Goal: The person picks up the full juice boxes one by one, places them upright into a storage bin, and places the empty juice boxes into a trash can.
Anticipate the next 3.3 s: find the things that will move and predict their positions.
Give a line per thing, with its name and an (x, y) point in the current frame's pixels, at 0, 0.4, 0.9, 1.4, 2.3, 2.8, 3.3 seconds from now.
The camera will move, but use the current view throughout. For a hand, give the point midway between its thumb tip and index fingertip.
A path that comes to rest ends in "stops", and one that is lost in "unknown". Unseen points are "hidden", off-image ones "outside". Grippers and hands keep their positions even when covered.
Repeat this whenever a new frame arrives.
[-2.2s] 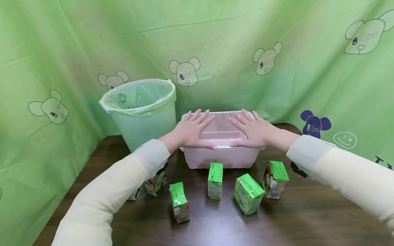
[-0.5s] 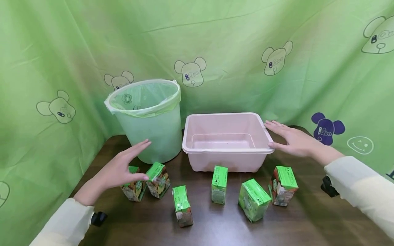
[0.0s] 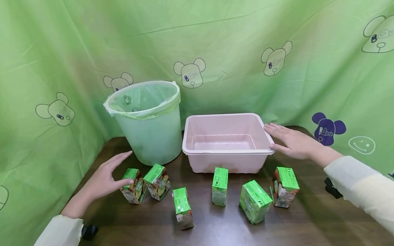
green-topped juice box: (133, 187) (133, 187) (132, 186) (130, 183) (133, 161) (165, 150) (206, 129)
left hand: (144, 166) (144, 172) (149, 180) (147, 177) (149, 148) (181, 135) (223, 116)

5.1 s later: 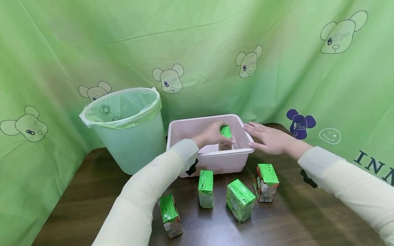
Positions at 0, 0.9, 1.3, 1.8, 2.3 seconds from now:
left hand: (242, 133) (245, 139) (243, 139) (239, 135) (233, 128)

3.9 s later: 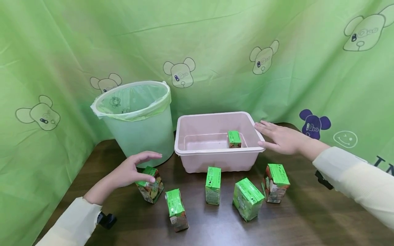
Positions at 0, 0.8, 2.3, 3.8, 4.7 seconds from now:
green-topped juice box: (150, 185) (149, 185) (146, 174) (183, 131) (207, 126)
left hand: (169, 167) (164, 178) (161, 166) (199, 118) (225, 115)

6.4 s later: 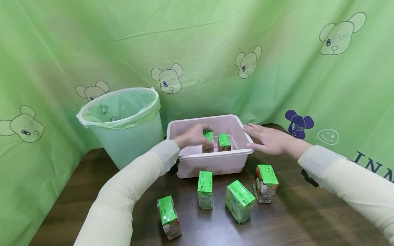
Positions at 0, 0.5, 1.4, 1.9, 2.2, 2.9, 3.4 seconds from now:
left hand: (225, 138) (227, 141) (229, 142) (230, 140) (229, 139) (219, 130) (202, 132)

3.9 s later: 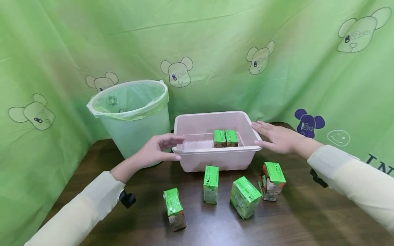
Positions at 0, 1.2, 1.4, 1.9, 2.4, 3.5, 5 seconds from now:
green-topped red juice box: (174, 209) (174, 209) (174, 209) (175, 209) (173, 205) (182, 164) (201, 125)
left hand: (193, 148) (189, 205) (191, 205) (194, 201) (192, 196) (195, 147) (215, 112)

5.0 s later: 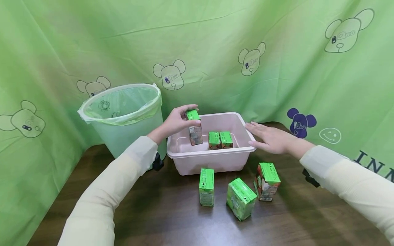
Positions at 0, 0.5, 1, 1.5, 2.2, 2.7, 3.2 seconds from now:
green-topped red juice box: (195, 127) (197, 132) (199, 135) (200, 137) stops
left hand: (209, 114) (213, 121) (215, 127) (217, 131) (218, 136) (217, 138) (215, 131)

